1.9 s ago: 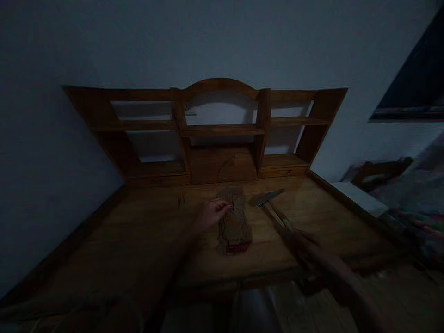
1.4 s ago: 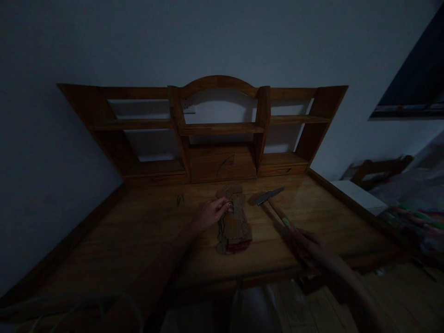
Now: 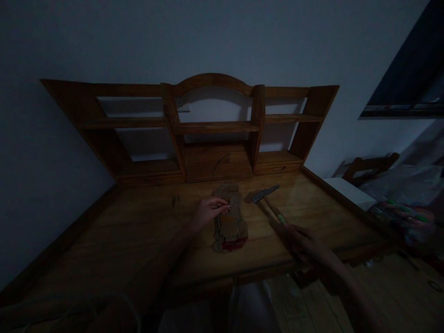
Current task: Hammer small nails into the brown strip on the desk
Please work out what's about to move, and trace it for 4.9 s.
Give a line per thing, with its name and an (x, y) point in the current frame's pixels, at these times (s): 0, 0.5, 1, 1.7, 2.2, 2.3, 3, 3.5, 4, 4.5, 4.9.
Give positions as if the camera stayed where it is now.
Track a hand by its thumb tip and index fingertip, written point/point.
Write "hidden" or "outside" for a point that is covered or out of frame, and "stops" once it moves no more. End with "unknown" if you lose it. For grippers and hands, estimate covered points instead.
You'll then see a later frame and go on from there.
hammer with wooden handle: (275, 211) (268, 216) (270, 208) (261, 214) stops
left hand: (229, 207)/(227, 206) (231, 212)/(231, 211) (231, 212)/(232, 211) stops
right hand: (288, 225)/(284, 236) (278, 231)/(280, 236) (283, 225)/(289, 237) (272, 230)/(275, 231) (272, 233)/(273, 233) (273, 234)/(273, 235) (274, 235)/(273, 236) (273, 235)/(272, 232) stops

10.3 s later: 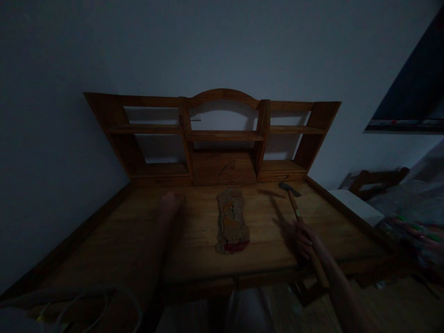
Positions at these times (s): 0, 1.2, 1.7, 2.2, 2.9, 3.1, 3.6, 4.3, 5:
hammer with wooden handle: (296, 210) (290, 209) (290, 208) (290, 208) (288, 209) (294, 203) (274, 209) (271, 213) (272, 212)
small metal nail: hidden hidden (209, 184) (234, 217) stops
right hand: (294, 223)/(300, 234) (291, 227)/(299, 241) (292, 226)/(297, 239) (292, 224)/(299, 242) (291, 224)/(296, 240) (298, 221)/(301, 233) (290, 229)/(294, 231) (289, 230)/(290, 234) (290, 230)/(292, 236)

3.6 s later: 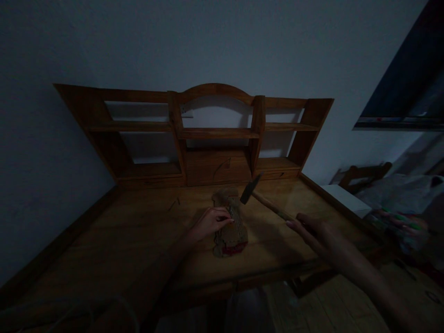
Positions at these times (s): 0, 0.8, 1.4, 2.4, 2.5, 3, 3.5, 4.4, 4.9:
hammer with wooden handle: (274, 209) (271, 213) (271, 212) (273, 210) (273, 212) (266, 213) (272, 212) (268, 211) (263, 214)
right hand: (292, 229)/(295, 230) (290, 230)/(290, 233) (290, 230)/(292, 236) (290, 227)/(294, 227) (290, 228)/(295, 230) (283, 227)/(291, 231) (288, 226)/(295, 230) (283, 224)/(292, 229) (278, 225)/(287, 231)

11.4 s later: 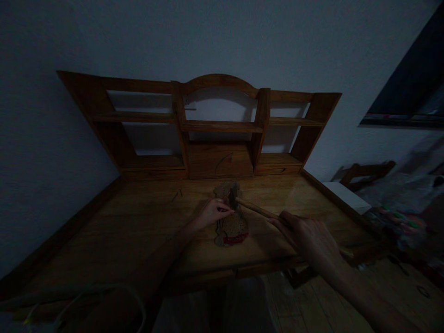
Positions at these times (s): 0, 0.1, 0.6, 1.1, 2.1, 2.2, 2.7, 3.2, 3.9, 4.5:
hammer with wooden handle: (263, 212) (262, 211) (262, 214) (263, 207) (271, 209) stops
small metal nail: (233, 213) (233, 212) (233, 213) (233, 213) (232, 204) (232, 204) (228, 201) (230, 204) (233, 206) (229, 203)
left hand: (233, 213)/(233, 212) (233, 213)/(233, 213) (234, 213)/(233, 215) (233, 213)/(233, 213) (229, 206)/(238, 203) (227, 204)/(236, 204) (226, 202)/(232, 206) (225, 205)/(233, 206) stops

